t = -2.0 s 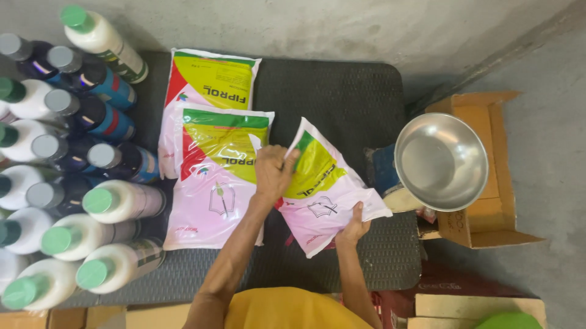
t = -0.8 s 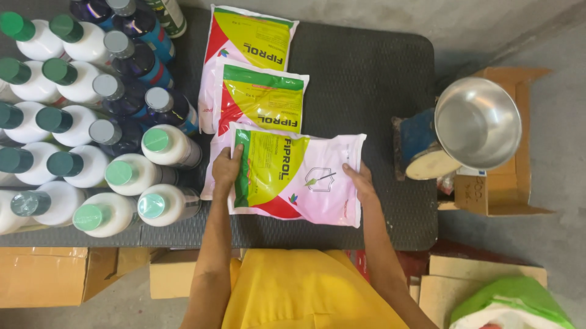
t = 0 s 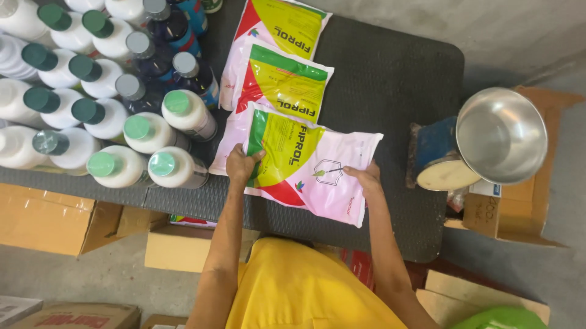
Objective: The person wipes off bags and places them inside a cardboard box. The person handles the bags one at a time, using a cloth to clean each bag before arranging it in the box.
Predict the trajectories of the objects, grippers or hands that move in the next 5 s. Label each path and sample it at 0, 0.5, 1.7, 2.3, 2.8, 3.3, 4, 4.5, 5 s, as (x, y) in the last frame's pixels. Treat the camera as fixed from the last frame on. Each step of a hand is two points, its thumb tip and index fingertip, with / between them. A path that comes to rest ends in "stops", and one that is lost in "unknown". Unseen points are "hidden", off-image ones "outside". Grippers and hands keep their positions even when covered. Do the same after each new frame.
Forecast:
pink and green Fiprol bag: (309, 165) (313, 177) (229, 286) (180, 277) (176, 252) (191, 218) (188, 213) stops
left hand: (263, 154)/(246, 151) (266, 152)/(250, 152) (186, 275)/(184, 270) (139, 273)/(137, 272) (144, 246)/(137, 245) (164, 206)/(161, 205) (156, 229)/(156, 225) (130, 242)/(130, 251) (179, 248)/(202, 245)
right hand: (344, 170)/(354, 158) (342, 193)/(364, 176) (266, 295)/(290, 277) (214, 278)/(231, 266) (205, 252)/(220, 241) (217, 211)/(230, 201) (235, 237)/(238, 236) (220, 264)/(215, 271) (109, 302)/(110, 283)

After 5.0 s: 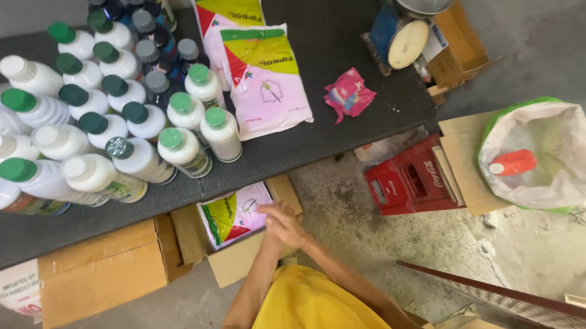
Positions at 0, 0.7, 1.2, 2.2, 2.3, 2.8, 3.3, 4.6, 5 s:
pink and green Fiprol bag: (266, 80) (266, 80) (266, 80) (266, 80) (266, 80) (266, 80) (266, 80) (271, 73) (285, 84)
pink patterned cloth: (349, 94) (349, 94) (349, 94) (355, 96) (361, 97) (445, 127) (420, 108) (309, 113) (337, 102)
left hand: (272, 205)/(285, 197) (344, 169)/(342, 151) (323, 157)/(321, 154) (332, 126)/(334, 123) (339, 123)/(341, 121) (384, 133)/(385, 128) (399, 118)/(399, 129) (258, 116)/(247, 119) (298, 125)/(289, 134)
right hand: (267, 222)/(257, 212) (341, 158)/(322, 157) (366, 147)/(361, 148) (363, 97)/(364, 93) (382, 100)/(384, 97) (452, 108)/(451, 104) (470, 90)/(462, 82) (309, 105)/(314, 96) (340, 96)/(344, 86)

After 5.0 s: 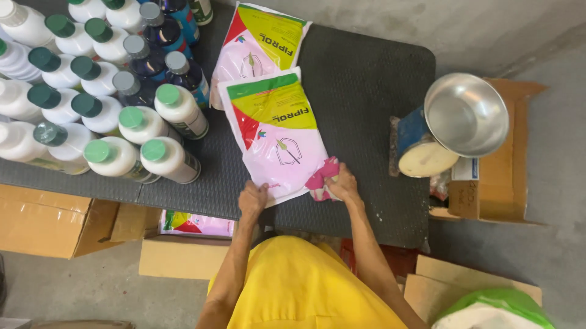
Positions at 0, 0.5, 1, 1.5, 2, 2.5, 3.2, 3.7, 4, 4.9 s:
pink and green Fiprol bag: (277, 135) (289, 181) (294, 188) (295, 178) (292, 176) (292, 181) (297, 188) (300, 184) (299, 185) (288, 192)
pink patterned cloth: (323, 179) (360, 188) (353, 193) (348, 183) (273, 137) (257, 134) (317, 202) (351, 164) (353, 156) (336, 227)
left hand: (265, 184)/(253, 188) (321, 225)/(317, 230) (299, 220)/(301, 216) (235, 191)/(226, 183) (234, 194)/(227, 189) (234, 197)/(228, 192) (229, 192)/(232, 191) (281, 208)/(282, 191) (281, 214)/(281, 192) (249, 224)/(237, 198)
right hand: (324, 179)/(337, 168) (359, 189)/(375, 176) (341, 194)/(364, 179) (336, 180)/(350, 176) (257, 165)/(264, 141) (250, 160)/(247, 137) (299, 229)/(306, 204) (327, 177)/(342, 159) (335, 160)/(345, 145) (334, 218)/(366, 211)

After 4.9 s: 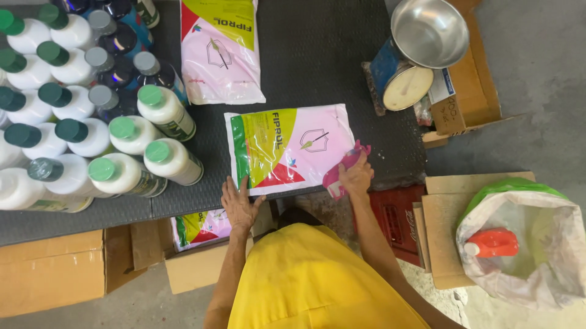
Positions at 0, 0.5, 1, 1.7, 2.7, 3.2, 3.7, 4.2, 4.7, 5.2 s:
pink and green Fiprol bag: (291, 149) (290, 151) (293, 148) (300, 167) (276, 98) (261, 102) (265, 111) (277, 142) (269, 151) (270, 146)
pink patterned cloth: (344, 170) (343, 175) (345, 174) (373, 177) (323, 66) (325, 111) (327, 124) (340, 165) (331, 134) (311, 121)
left hand: (264, 197)/(244, 176) (255, 196)/(245, 176) (251, 189)/(246, 183) (252, 166)/(250, 168) (201, 73)/(209, 81) (219, 126)/(209, 123) (226, 160)/(217, 160) (229, 186)/(225, 185) (254, 179)/(248, 168) (296, 172)/(295, 157)
right hand: (339, 165)/(366, 148) (344, 162)/(364, 157) (347, 160)/(360, 158) (379, 162)/(377, 154) (329, 49)/(328, 46) (326, 99)/(328, 93) (327, 114)/(336, 106) (341, 155)/(347, 149) (323, 153)/(331, 131) (306, 139)/(310, 123)

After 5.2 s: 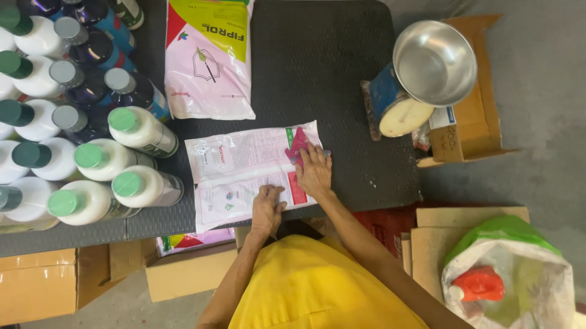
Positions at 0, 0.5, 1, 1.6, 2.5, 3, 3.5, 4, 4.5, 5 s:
pink patterned cloth: (303, 147) (252, 149) (279, 140) (215, 159) (278, 182) (319, 164) (298, 147) (295, 144) (310, 159) (295, 140)
left hand: (283, 205)/(282, 189) (279, 202)/(279, 195) (303, 155)/(288, 138) (234, 179)/(223, 162) (296, 204)/(289, 183) (327, 195)/(328, 177) (308, 165)/(303, 148) (307, 163)/(301, 145) (320, 183)/(320, 167) (309, 159)/(302, 143)
right hand: (296, 166)/(302, 149) (240, 158)/(248, 143) (312, 163)/(316, 149) (309, 166)/(314, 150) (339, 164)/(335, 152) (339, 176)/(339, 168) (323, 185)/(325, 185) (333, 174)/(337, 176) (325, 175)/(324, 178) (315, 141)/(317, 142)

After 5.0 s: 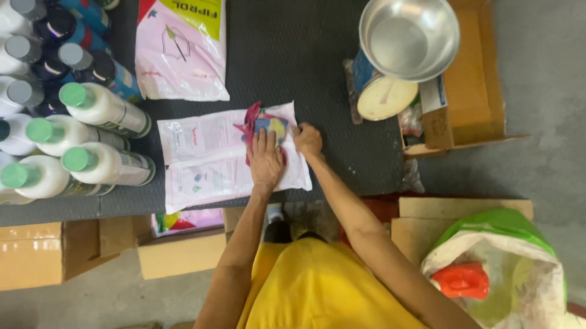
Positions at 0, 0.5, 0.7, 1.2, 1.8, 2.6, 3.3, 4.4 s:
pink patterned cloth: (264, 128) (273, 124) (284, 111) (298, 147) (238, 175) (173, 130) (200, 202) (348, 168)
left hand: (278, 149)/(272, 132) (284, 144)/(282, 126) (295, 133)/(294, 119) (310, 172)/(309, 156) (253, 199)/(245, 182) (189, 146)/(172, 129) (208, 202)/(210, 207) (167, 201)/(168, 211)
right hand: (292, 130)/(297, 132) (300, 133)/(299, 134) (301, 135)/(300, 134) (317, 156)/(311, 158) (307, 173)/(300, 171) (287, 174)/(289, 167) (290, 180)/(289, 171) (294, 174)/(306, 168)

